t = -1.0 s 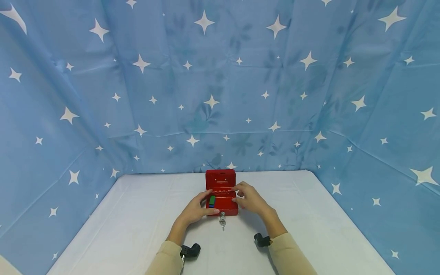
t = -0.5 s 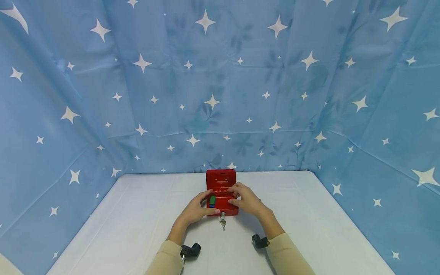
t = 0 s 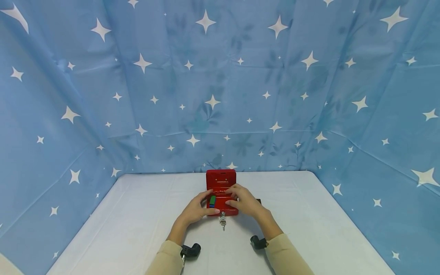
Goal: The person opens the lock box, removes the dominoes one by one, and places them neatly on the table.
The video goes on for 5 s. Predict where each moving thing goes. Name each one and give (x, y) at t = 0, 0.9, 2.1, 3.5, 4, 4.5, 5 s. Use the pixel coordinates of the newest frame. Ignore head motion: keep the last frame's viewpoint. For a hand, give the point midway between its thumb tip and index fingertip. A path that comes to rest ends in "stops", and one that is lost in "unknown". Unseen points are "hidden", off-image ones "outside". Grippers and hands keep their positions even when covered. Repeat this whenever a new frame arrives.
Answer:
right hand: (229, 198) (225, 202) (221, 203) (218, 203) stops

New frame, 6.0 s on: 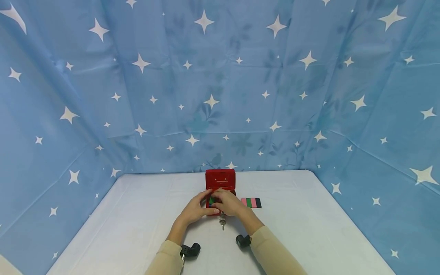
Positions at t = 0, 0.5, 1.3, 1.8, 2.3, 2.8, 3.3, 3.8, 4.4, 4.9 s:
green domino: (212, 201) (211, 202) (215, 202) (215, 202) (215, 201) (215, 201) (215, 201) (216, 197) (217, 194) (218, 192)
right hand: (214, 202) (214, 204) (216, 203) (217, 203) (216, 204) (216, 203) (217, 203) (217, 198) (219, 193) (219, 192)

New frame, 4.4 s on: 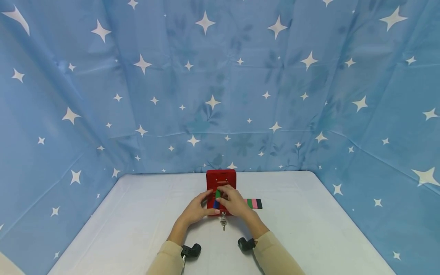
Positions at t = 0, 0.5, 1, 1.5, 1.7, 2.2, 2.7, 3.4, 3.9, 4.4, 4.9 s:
green domino: (218, 195) (219, 193) (220, 193) (220, 192) (221, 192) (223, 191) (227, 190) (231, 190) (234, 189) (237, 189) (240, 188)
right hand: (220, 194) (220, 193) (221, 193) (222, 192) (222, 191) (224, 191) (229, 189) (232, 190) (236, 190) (239, 190) (242, 190)

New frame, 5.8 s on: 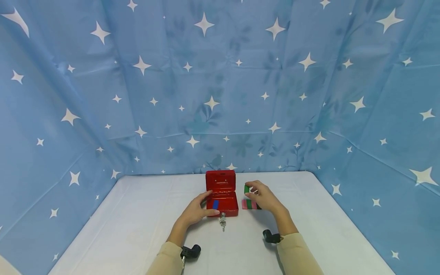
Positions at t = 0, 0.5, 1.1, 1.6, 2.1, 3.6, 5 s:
green domino: (247, 189) (249, 190) (251, 190) (254, 192) (255, 195) (260, 197) (263, 200)
right hand: (249, 190) (251, 191) (254, 191) (256, 193) (258, 195) (262, 198) (266, 203)

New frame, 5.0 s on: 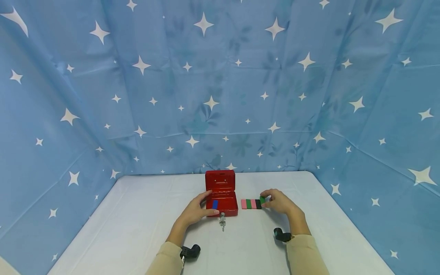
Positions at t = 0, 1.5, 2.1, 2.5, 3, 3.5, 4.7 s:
right hand: (265, 203) (266, 205) (266, 206) (266, 205) (266, 206) (265, 205) (251, 196)

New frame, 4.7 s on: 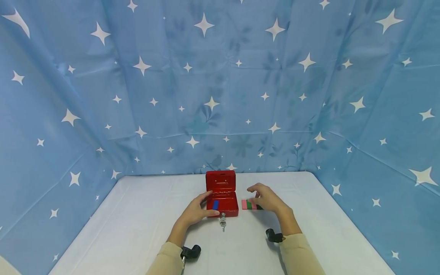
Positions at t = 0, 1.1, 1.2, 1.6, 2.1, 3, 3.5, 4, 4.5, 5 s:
right hand: (252, 197) (245, 197) (244, 196) (241, 197) (235, 198) (230, 200) (227, 201) (224, 203) (222, 205) (221, 205)

